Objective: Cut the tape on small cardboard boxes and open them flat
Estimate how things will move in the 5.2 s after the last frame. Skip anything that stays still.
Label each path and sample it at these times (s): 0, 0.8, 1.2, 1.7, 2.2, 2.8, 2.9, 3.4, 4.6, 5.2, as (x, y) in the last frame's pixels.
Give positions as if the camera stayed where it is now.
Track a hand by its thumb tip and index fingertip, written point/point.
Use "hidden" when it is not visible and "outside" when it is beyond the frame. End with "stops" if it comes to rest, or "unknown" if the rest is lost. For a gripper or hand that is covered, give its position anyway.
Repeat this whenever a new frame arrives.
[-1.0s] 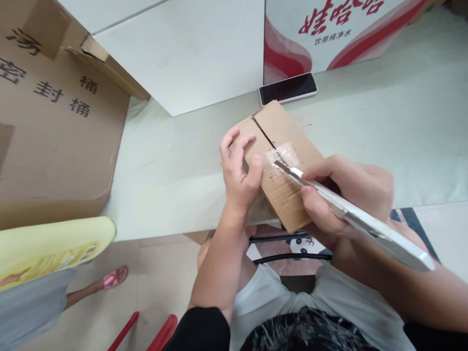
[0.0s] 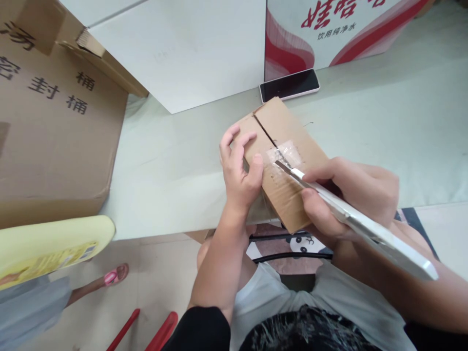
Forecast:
white utility knife: (360, 220) (360, 223) (357, 223) (359, 223) (358, 221) (358, 221) (358, 222) (348, 227) (353, 224) (354, 224)

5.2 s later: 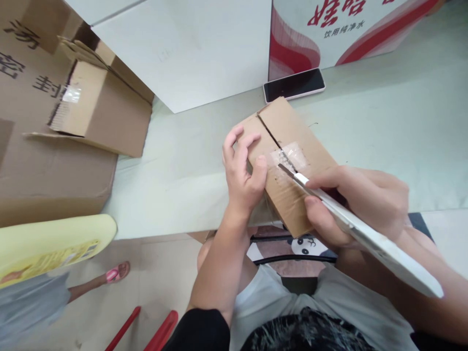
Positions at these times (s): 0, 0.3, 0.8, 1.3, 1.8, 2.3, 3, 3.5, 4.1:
white utility knife: (363, 231) (365, 231) (387, 223) (403, 206) (447, 217) (452, 213) outside outside outside
left hand: (264, 159)/(259, 138) (264, 158)/(259, 137) (265, 158)/(259, 138) (260, 154)/(266, 145) (256, 153)/(259, 139) (262, 152)/(258, 138) (259, 153)/(257, 139) (257, 152)/(256, 139) (254, 153)/(258, 140)
right hand: (313, 195)/(313, 198) (311, 194)/(312, 197) (319, 189)/(323, 191) (326, 181)/(330, 183) (353, 194)/(329, 198) (321, 187)/(343, 188) (329, 186)/(334, 189) (371, 178)/(367, 218) (319, 186)/(374, 215)

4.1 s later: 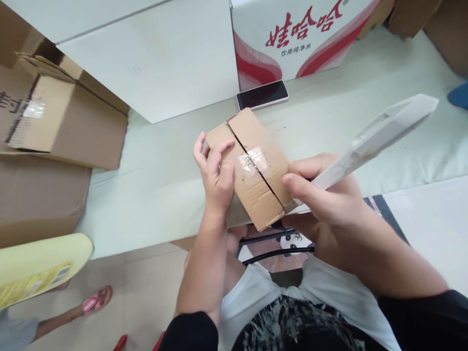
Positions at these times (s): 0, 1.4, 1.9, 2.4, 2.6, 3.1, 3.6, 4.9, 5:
small taped cardboard box: (252, 168) (252, 167) (252, 167) (252, 167) (253, 167) (254, 166) (254, 166) (239, 165) (238, 163)
white utility knife: (362, 151) (365, 160) (365, 160) (366, 160) (366, 160) (358, 158) (357, 160) (321, 188) (319, 190)
left hand: (228, 159)/(231, 146) (230, 158)/(231, 146) (231, 156)/(231, 146) (230, 157)/(231, 146) (231, 158)/(231, 146) (233, 158)/(231, 146) (233, 156)/(230, 147) (230, 166)/(229, 166) (228, 163)/(222, 167)
right hand: (269, 182)/(314, 201) (279, 172)/(310, 198) unknown

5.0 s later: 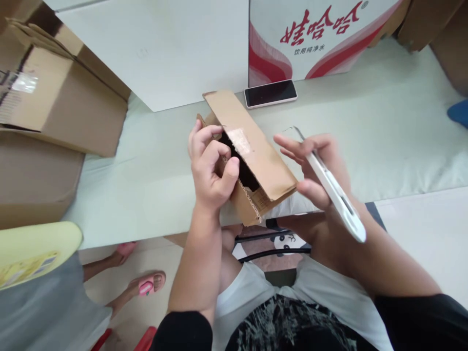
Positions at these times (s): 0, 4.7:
small taped cardboard box: (247, 158) (236, 125)
white utility knife: (333, 189) (359, 146)
left hand: (238, 157)/(228, 161) (180, 144)/(182, 129)
right hand: (289, 192)/(295, 159) (329, 131)/(314, 136)

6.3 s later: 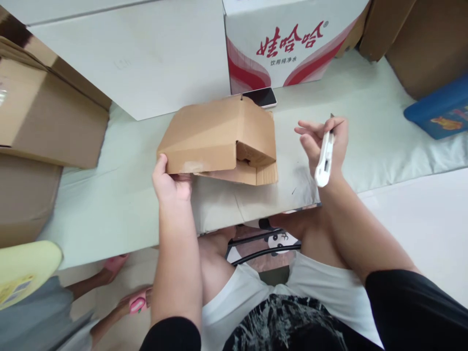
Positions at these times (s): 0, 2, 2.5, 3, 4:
small taped cardboard box: (219, 142) hidden outside hidden hidden
white utility knife: (325, 156) hidden outside (424, 21) outside
small cardboard box with perforated flaps: (48, 115) (48, 115) (48, 115) (48, 115) outside
left hand: (166, 152)/(168, 149) (173, 146)/(182, 150) (182, 145)/(191, 151) (168, 146)/(181, 153) (64, 217)/(80, 228)

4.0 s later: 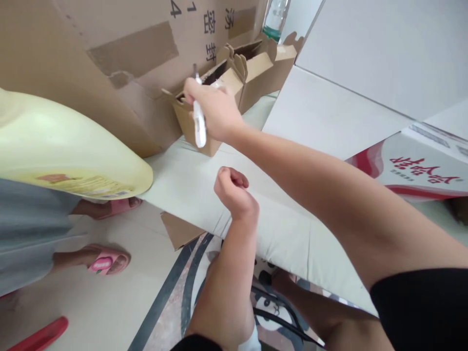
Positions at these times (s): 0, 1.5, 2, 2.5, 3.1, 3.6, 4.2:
white utility knife: (199, 117) (435, 272) (454, 282) (423, 263) (449, 283) outside outside
small cardboard box with perforated flaps: (203, 112) (380, 215) (379, 227) (387, 188) (411, 243) (395, 239) (389, 237)
right hand: (200, 113)/(198, 109) (393, 247)/(429, 253) (426, 258)/(435, 257) (400, 246)/(396, 236) (408, 258)/(419, 253) outside (398, 253)/(418, 263)

